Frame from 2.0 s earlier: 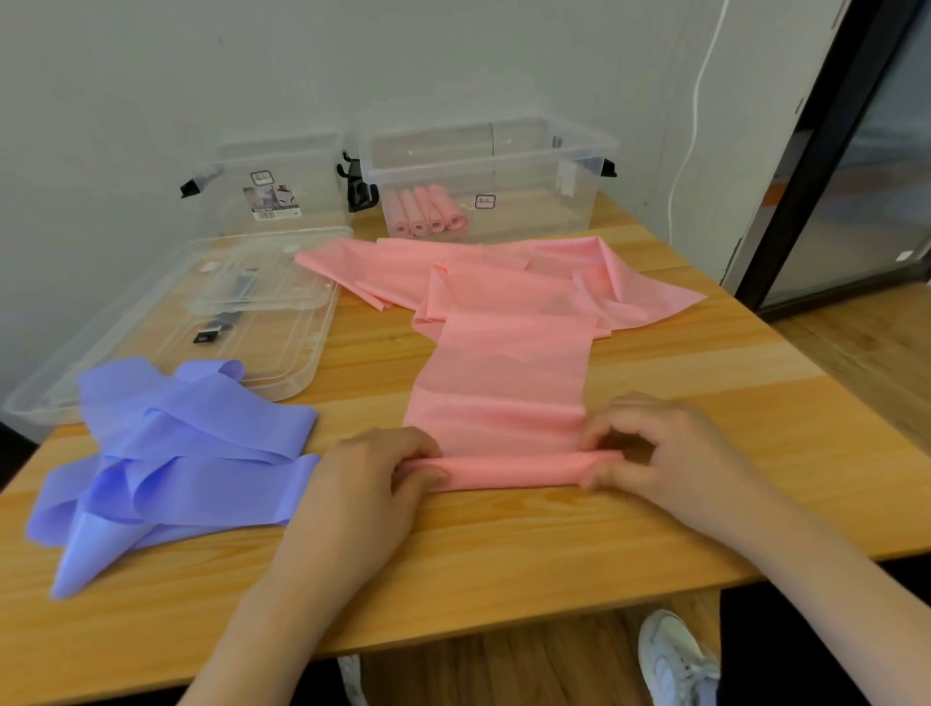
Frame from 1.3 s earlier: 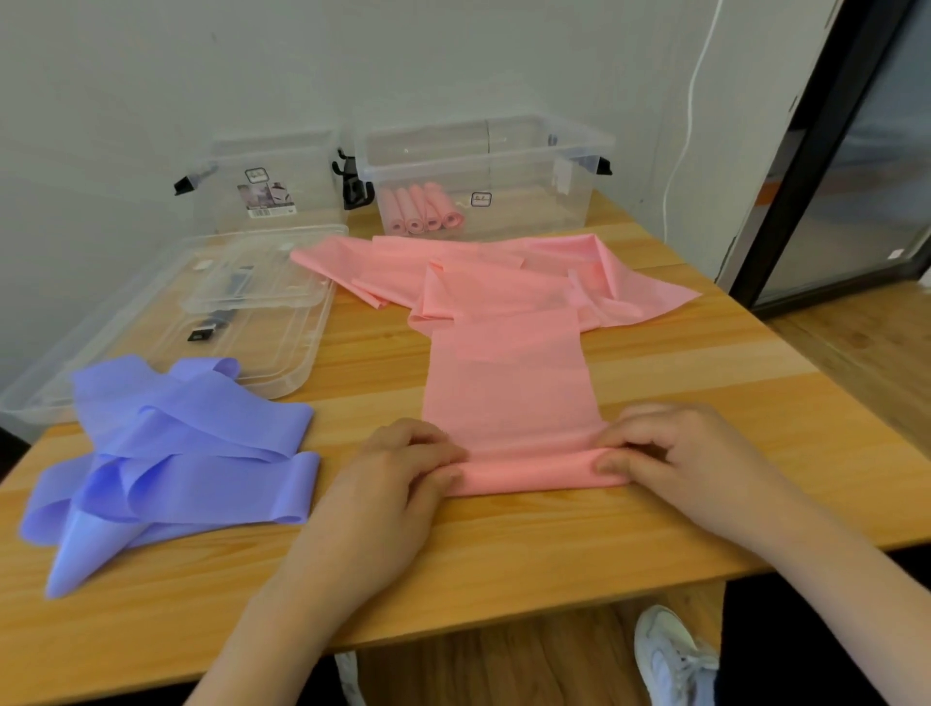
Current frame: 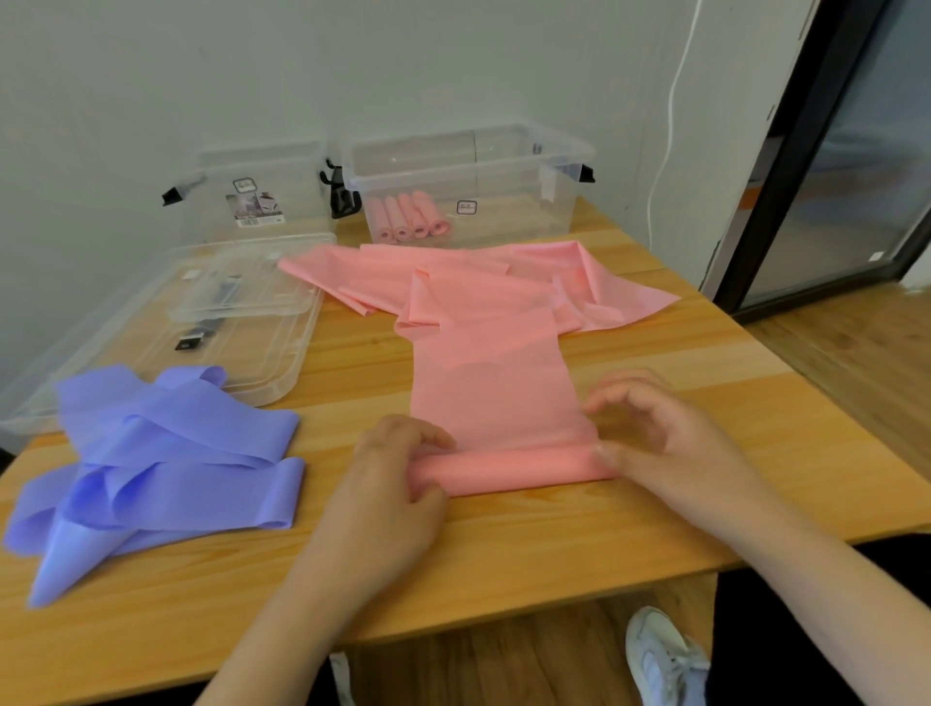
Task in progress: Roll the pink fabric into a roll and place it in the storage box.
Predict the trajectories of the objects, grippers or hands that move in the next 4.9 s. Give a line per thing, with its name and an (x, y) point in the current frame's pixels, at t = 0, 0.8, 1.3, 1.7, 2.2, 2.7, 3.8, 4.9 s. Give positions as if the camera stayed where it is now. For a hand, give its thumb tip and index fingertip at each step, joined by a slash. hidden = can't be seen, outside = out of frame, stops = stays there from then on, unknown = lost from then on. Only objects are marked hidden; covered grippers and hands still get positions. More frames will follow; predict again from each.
pink fabric strip: (498, 412) (503, 415) (499, 413) (497, 407) (499, 401) (501, 403) (511, 411) (515, 402)
left hand: (431, 479)/(467, 445) (478, 497)/(468, 486) (468, 486)/(460, 477) (466, 472)/(456, 469) (456, 467)/(449, 450) (449, 479)/(447, 449) (488, 475)/(475, 470) (485, 467)/(491, 449)
right hand: (575, 455)/(570, 417) (573, 467)/(584, 465) (582, 453)/(576, 455) (567, 446)/(569, 444) (566, 453)/(568, 439) (573, 436)/(571, 433) (603, 462)/(593, 449) (589, 468)/(578, 451)

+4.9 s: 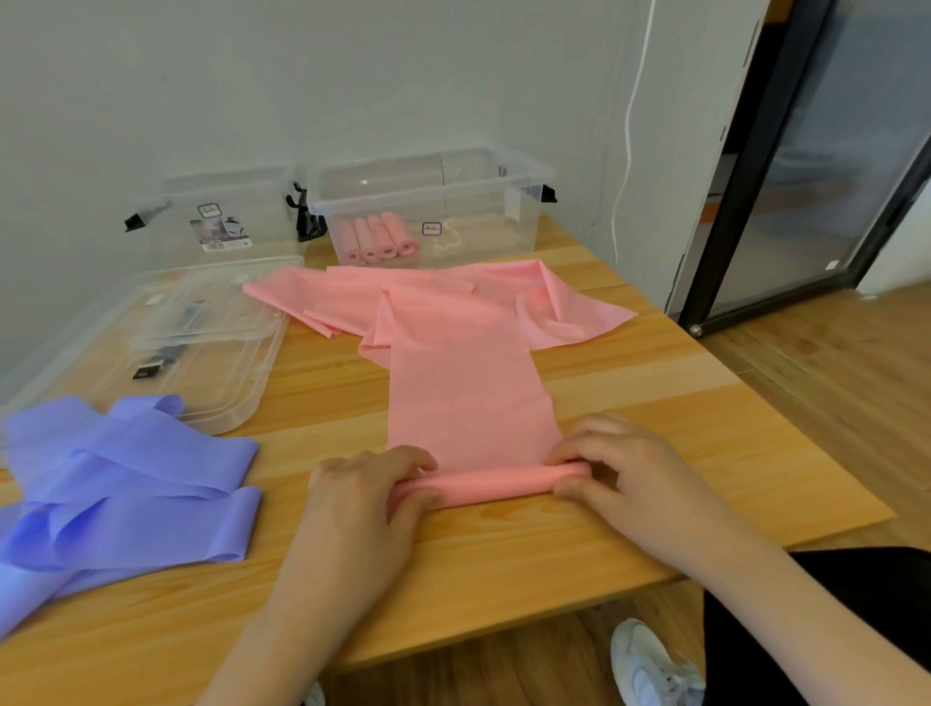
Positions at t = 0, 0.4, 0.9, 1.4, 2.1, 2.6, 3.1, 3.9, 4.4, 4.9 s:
pink fabric strip: (470, 422) (463, 424) (466, 427) (464, 427) (466, 419) (465, 421) (463, 422) (458, 425) (460, 431) (456, 436)
left hand: (438, 488)/(446, 470) (432, 494)/(435, 482) (443, 521)/(438, 487) (444, 504)/(438, 474) (445, 480)/(454, 433) (431, 488)/(435, 443) (429, 499)/(424, 477) (418, 478)/(417, 457) (434, 495)/(439, 458) (441, 517)/(427, 478)
right hand: (543, 485)/(533, 468) (536, 503)/(534, 475) (546, 492)/(548, 472) (536, 496)/(525, 461) (548, 425)/(519, 408) (544, 447)/(534, 458) (528, 469)/(519, 458) (528, 500)/(517, 452) (532, 475)/(531, 464) (520, 498)/(509, 464)

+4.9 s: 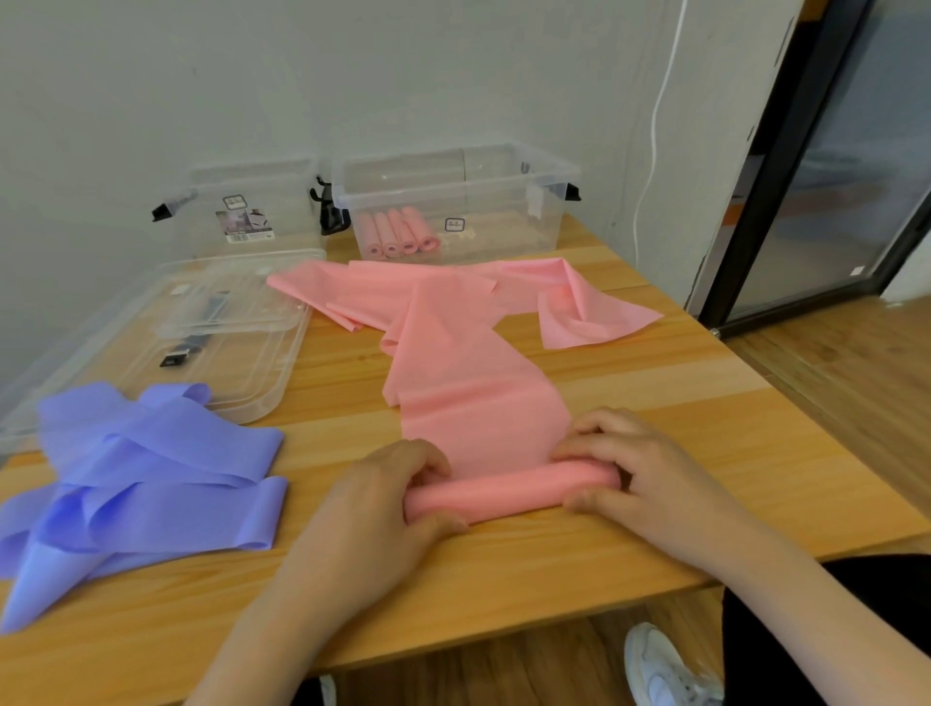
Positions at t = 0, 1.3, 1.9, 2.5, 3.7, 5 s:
pink fabric strip: (484, 434) (483, 430) (482, 429) (478, 429) (470, 442) (464, 438)
left hand: (468, 514)/(456, 474) (481, 501)/(473, 474) (456, 484)/(462, 471) (472, 507)/(458, 481) (414, 453)/(422, 428) (432, 486)/(436, 477)
right hand: (548, 498)/(537, 463) (564, 467)/(564, 465) (557, 506)/(548, 468) (564, 487)/(561, 465) (636, 381)/(584, 396) (530, 479)/(533, 464)

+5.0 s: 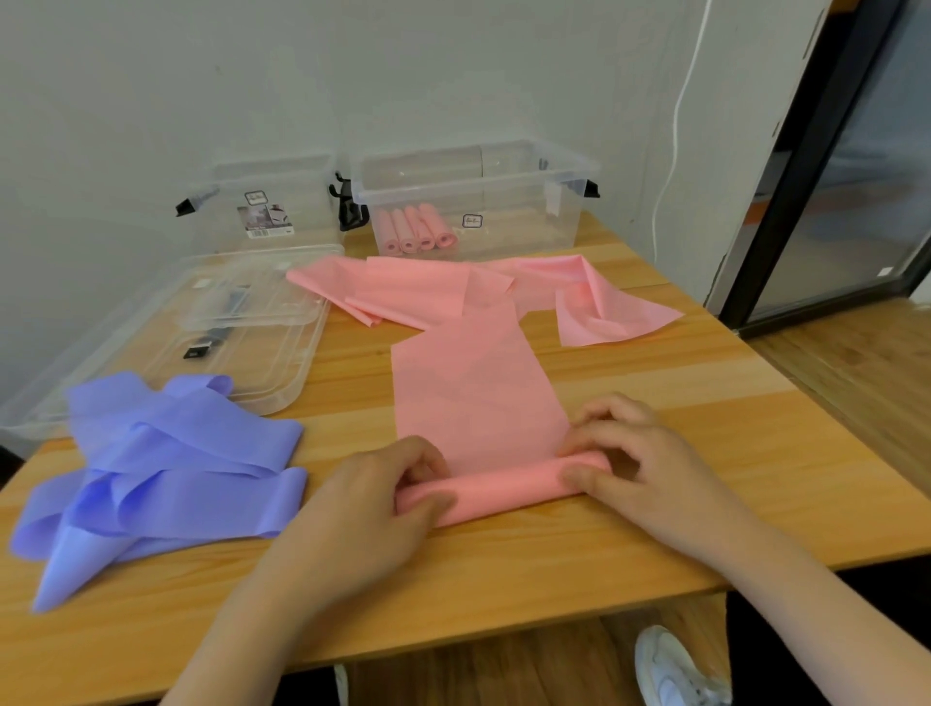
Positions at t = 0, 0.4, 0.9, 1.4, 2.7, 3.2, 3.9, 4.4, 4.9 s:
pink fabric strip: (483, 434) (490, 433) (497, 439) (518, 445) (525, 451) (525, 449) (523, 455) (523, 440) (527, 423)
left hand: (450, 481)/(455, 472) (459, 475)/(456, 473) (482, 520)/(465, 480) (476, 496)/(466, 466) (485, 495)/(476, 460) (465, 474)/(478, 438) (476, 479)/(462, 438) (455, 437)/(446, 422) (505, 439)/(487, 393)
right hand: (549, 476)/(552, 461) (550, 488)/(533, 450) (559, 473)/(561, 450) (559, 481)/(562, 462) (580, 465)/(579, 451) (578, 467)/(567, 431) (563, 476)/(574, 444) (570, 451)/(569, 428) (559, 423)/(552, 402)

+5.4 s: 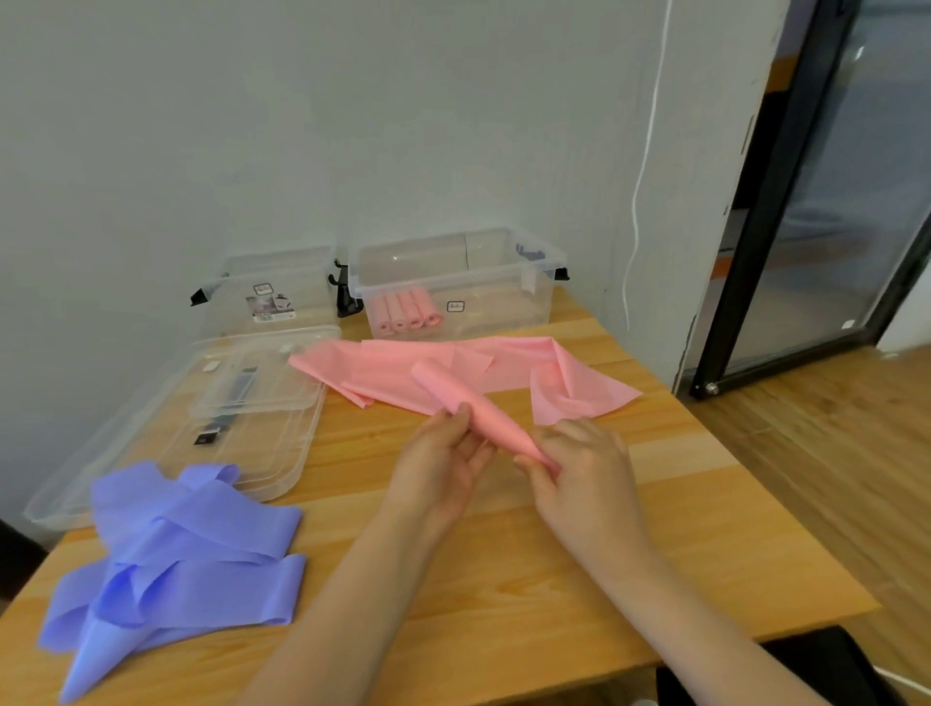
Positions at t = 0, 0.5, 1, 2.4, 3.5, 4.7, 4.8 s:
pink fabric strip: (484, 416) (474, 337) (456, 227) (440, 316) (440, 300) stops
pink fabric strip: (473, 362) (473, 362) (473, 362) (473, 362) (488, 366) (471, 464) (470, 463)
left hand: (473, 407)/(481, 396) (468, 313)/(478, 299) (451, 211)/(451, 205) (411, 255)/(387, 262) (489, 377)/(472, 349) (401, 432)/(369, 416) (390, 425)/(330, 409)
right hand: (519, 467)/(522, 451) (486, 364)/(484, 344) (456, 239)/(458, 231) (433, 302)/(436, 302) (542, 352)/(547, 356) (515, 462)/(530, 466) (498, 420)/(508, 419)

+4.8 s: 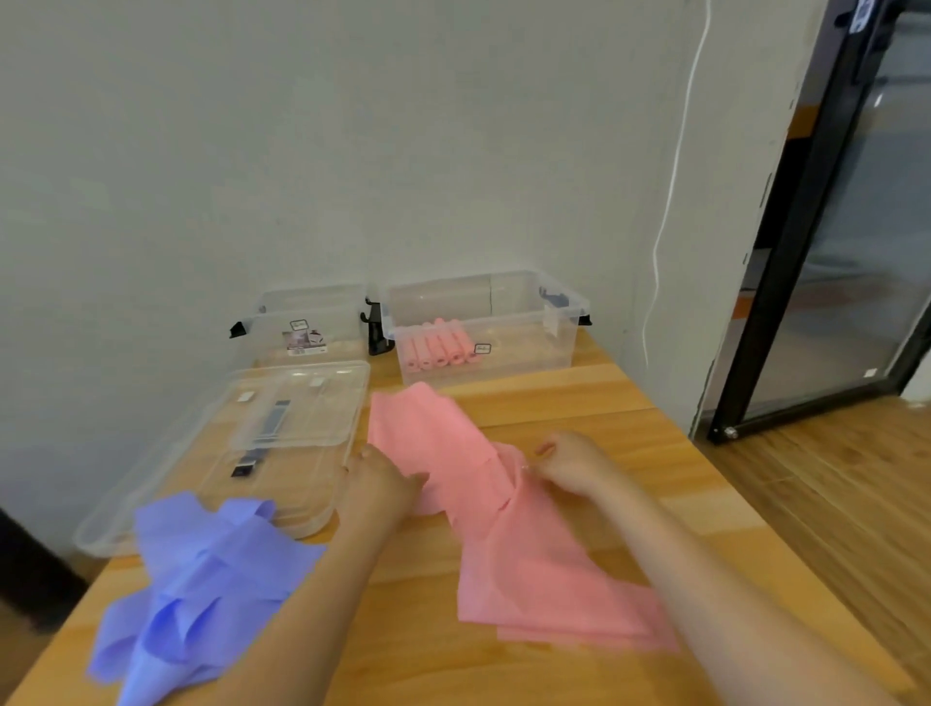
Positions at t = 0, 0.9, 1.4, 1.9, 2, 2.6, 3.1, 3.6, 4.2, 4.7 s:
pink fabric strip: (495, 509) (494, 484) (512, 475) (484, 410) (482, 389) (515, 304) (504, 367) (509, 420) (515, 434) (516, 426)
left hand: (419, 469)/(361, 449) (467, 478)/(442, 509) (442, 421)/(450, 427) (442, 237)/(448, 221) (451, 178)/(451, 164) (426, 71)/(421, 31) (428, 234)/(429, 240) (446, 339)/(454, 341) (470, 362)/(469, 356) (463, 353)/(467, 346)
right hand: (524, 468)/(532, 467) (514, 447)/(525, 421) (549, 394)/(557, 396) (552, 240)/(559, 234) (554, 204)/(560, 192) (557, 78)/(564, 18) (519, 246)/(533, 232) (543, 318)/(536, 318) (515, 364)/(520, 348) (533, 335)/(531, 331)

